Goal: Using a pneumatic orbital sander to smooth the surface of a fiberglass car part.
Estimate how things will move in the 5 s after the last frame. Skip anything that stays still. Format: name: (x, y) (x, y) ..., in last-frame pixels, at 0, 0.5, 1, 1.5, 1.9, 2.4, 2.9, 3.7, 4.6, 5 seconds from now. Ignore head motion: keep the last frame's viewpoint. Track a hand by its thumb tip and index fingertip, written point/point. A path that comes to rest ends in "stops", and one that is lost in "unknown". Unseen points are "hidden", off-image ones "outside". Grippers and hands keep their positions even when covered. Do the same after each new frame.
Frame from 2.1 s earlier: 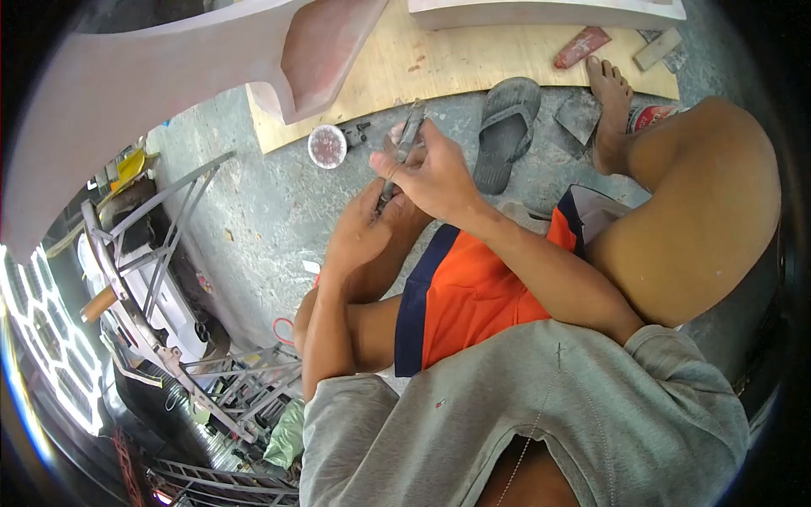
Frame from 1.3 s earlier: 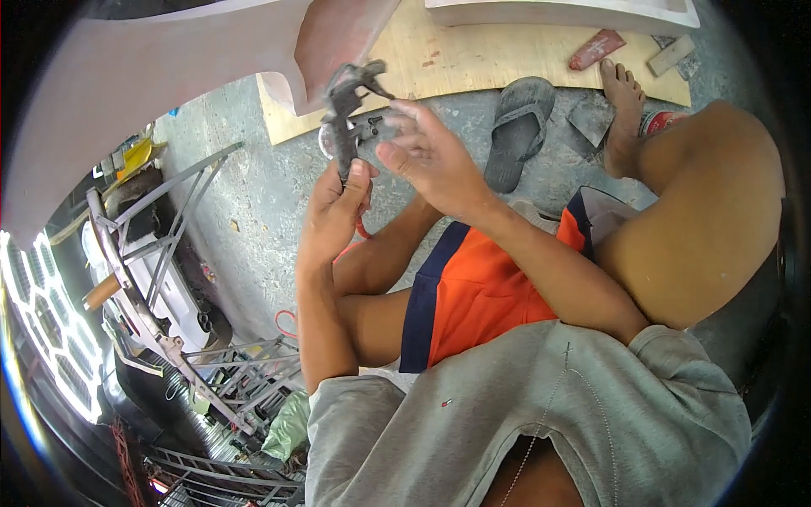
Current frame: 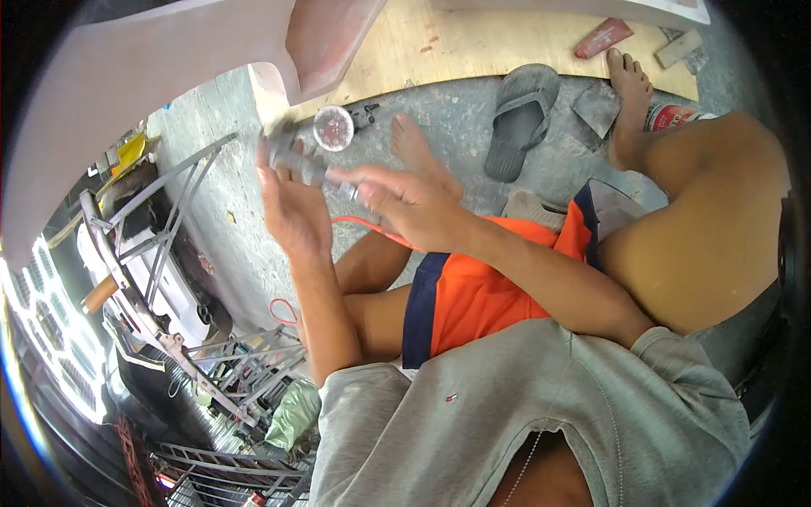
grey air blow gun: (291, 155) (286, 229) (312, 219) (260, 223) (365, 205) (390, 175) stops
pneumatic orbital sander with yellow pad: (335, 127) (335, 127) (335, 127) (335, 127) (335, 127) (335, 127) (329, 143) (170, 303) outside (236, 451)
orange air hose: (361, 223) (279, 310) (308, 309) (393, 221) (428, 204) (429, 185) (400, 209) (355, 294) (402, 270) (398, 257)
left hand: (260, 170)/(275, 145) (261, 204)/(260, 201) (292, 202)/(294, 198) (233, 210)/(242, 211) (366, 165)/(351, 158) (332, 112)/(297, 137) (337, 129)/(306, 130) (228, 280)/(121, 339) outside outside/(183, 444)
right hand: (363, 188)/(342, 159) (339, 283)/(317, 255) (336, 272)/(352, 260) (329, 288)/(331, 277) (450, 112)/(468, 76) (479, 104)/(505, 83) (407, 131)/(402, 106) (293, 251)/(304, 245) (324, 454)/(288, 420) (320, 434)/(315, 397)

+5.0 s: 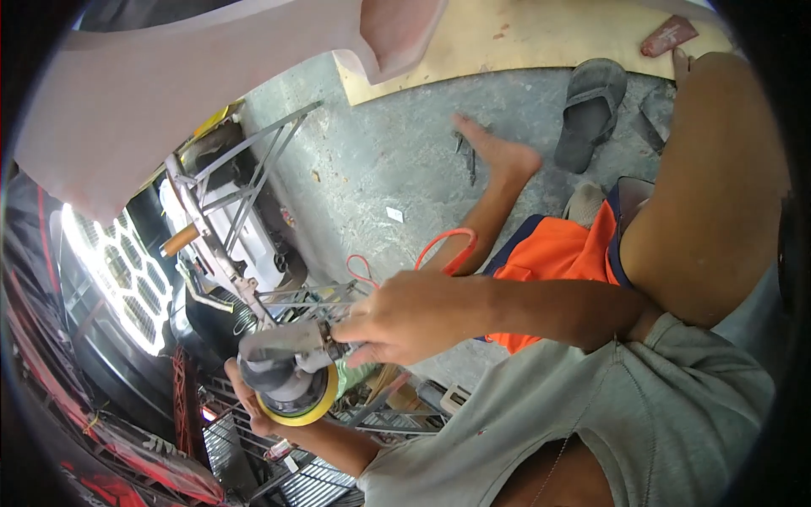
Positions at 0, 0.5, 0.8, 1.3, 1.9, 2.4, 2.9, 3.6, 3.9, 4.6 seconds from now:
pneumatic orbital sander with yellow pad: (288, 371) (334, 382) (322, 391) (306, 390) (311, 428) (310, 446) (336, 457) (382, 454) (368, 408) hidden
orange air hose: (450, 234) (434, 236) (403, 257) (349, 300) (345, 316) (348, 326) (367, 300) (390, 276) (384, 292) (448, 281)
left hand: (271, 440)/(244, 363) (341, 404)/(341, 350) (331, 422)/(331, 364) (328, 415)/(317, 361) (343, 438)/(308, 398) (342, 464)/(298, 423) (359, 473)/(321, 435) (399, 462)/(365, 436) (387, 419)/(352, 384) (338, 351)/(332, 342)
right hand: (358, 368)/(362, 339) (383, 391)/(355, 371) (381, 400)/(358, 388) (375, 378)/(370, 366) (384, 439)/(372, 402) (390, 430)/(362, 414) (401, 436)/(398, 407) (434, 434)/(424, 409) (402, 424)/(362, 379) unknown

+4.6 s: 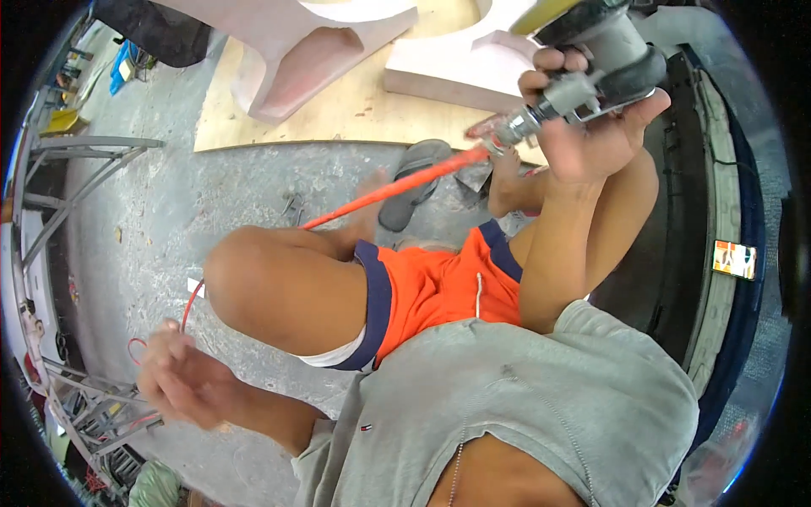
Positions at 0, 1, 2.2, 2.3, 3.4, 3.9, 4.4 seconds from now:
pneumatic orbital sander with yellow pad: (598, 53) hidden (332, 72) (332, 72) (311, 85) (308, 85) (322, 72)
orange air hose: (367, 200) (311, 171) (359, 200) (359, 199) (348, 194) (343, 176) (340, 181)
left hand: (168, 368)/(163, 343) (268, 225)/(268, 221) (262, 77)/(243, 75) (262, 77)/(243, 75) (263, 77)/(243, 79) (282, 82)/(261, 77) (281, 84)/(258, 76)

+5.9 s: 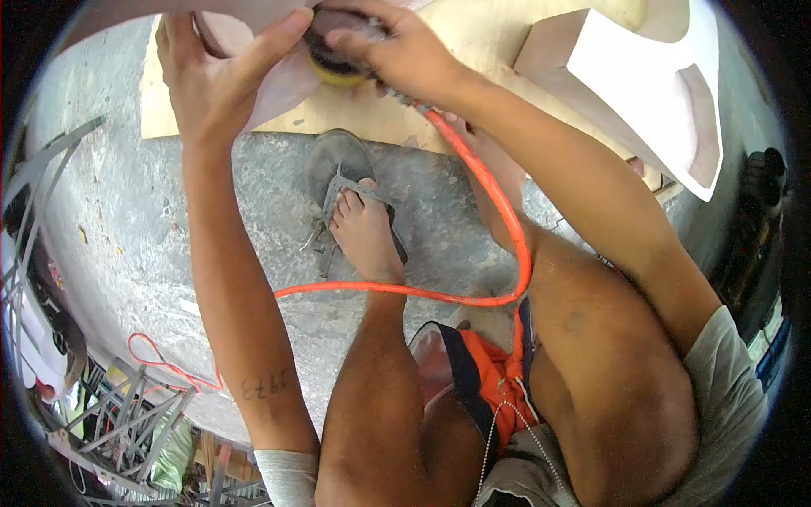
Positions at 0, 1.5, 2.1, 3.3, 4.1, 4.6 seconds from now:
pneumatic orbital sander with yellow pad: (342, 43) (383, 7) (394, 3) (352, 40) stops
orange air hose: (424, 294) (417, 286) (419, 282) (410, 275) stops
left hand: (286, 27)/(220, 3) (317, 20)/outside (307, 17)/outside (316, 6)/outside (316, 8)/outside (310, 14)/outside
right hand: (324, 39)/(321, 11) (385, 4)/outside (390, 1)/outside (350, 26)/outside (346, 35)/(338, 8) (350, 29)/(339, 4)

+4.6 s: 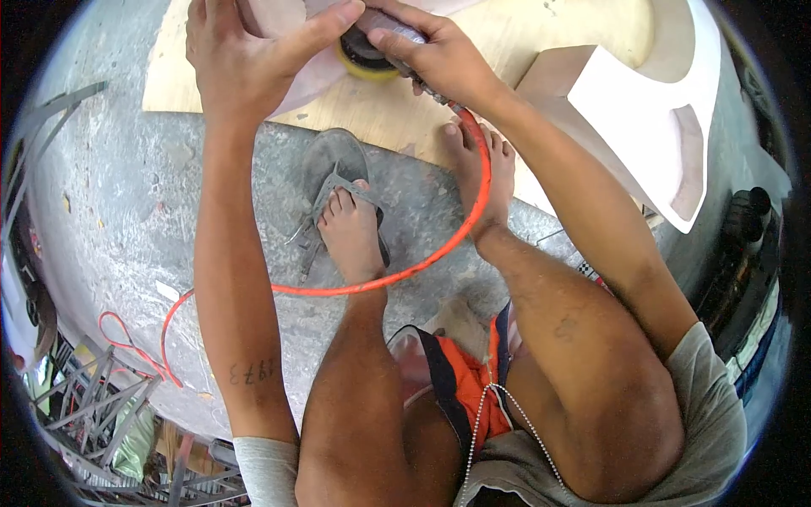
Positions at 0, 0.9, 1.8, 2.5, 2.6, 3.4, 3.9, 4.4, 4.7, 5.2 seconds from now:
pneumatic orbital sander with yellow pad: (378, 44) (441, 6) (379, 34) (414, 20) (445, 7) (365, 51) (358, 53) (352, 54) (369, 51) (352, 51)
left hand: (344, 12)/outside (339, 18)/outside (343, 12)/outside (335, 14)/outside (338, 15)/outside (331, 13)/outside (331, 10)/outside (325, 10)/outside (345, 18)/outside (332, 17)/outside
right hand: (373, 33)/(366, 6) (442, 5)/outside (378, 29)/(374, 5) (411, 20)/outside (440, 6)/outside (360, 47)/(357, 20) (352, 47)/(352, 15) (342, 49)/(343, 14) (361, 47)/(362, 16) (338, 51)/(340, 15)

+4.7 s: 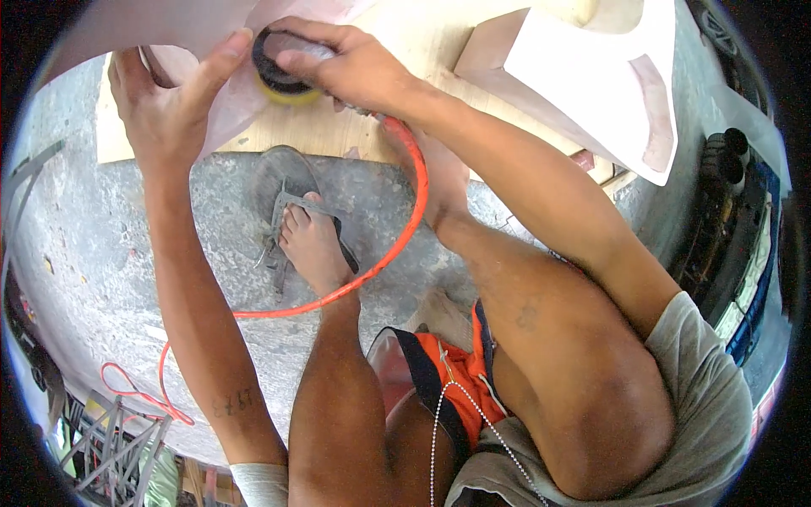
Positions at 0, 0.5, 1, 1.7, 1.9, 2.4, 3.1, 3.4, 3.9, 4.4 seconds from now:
pneumatic orbital sander with yellow pad: (289, 65) (272, 68) (351, 8) (321, 44) (356, 10) outside outside outside outside (312, 36)
orange air hose: (359, 283) (359, 283) (347, 276) (356, 279) (353, 268) (327, 291) (326, 288) (345, 285) (335, 279) (340, 290)
left hand: (246, 42)/(164, 10) (237, 43)/(166, 18) (244, 37)/(168, 20) (244, 37)/(172, 15) (246, 35)/(166, 13) (225, 61)/(160, 49) (217, 57)/(166, 41) (213, 61)/(166, 45) (220, 62)/(173, 46) (231, 57)/(178, 37)
right hand: (278, 63)/(278, 30) (257, 72)/(256, 34) (349, 6)/outside (316, 51)/(316, 22) (354, 9)/outside outside outside (350, 0)/outside outside (297, 45)/(300, 10)

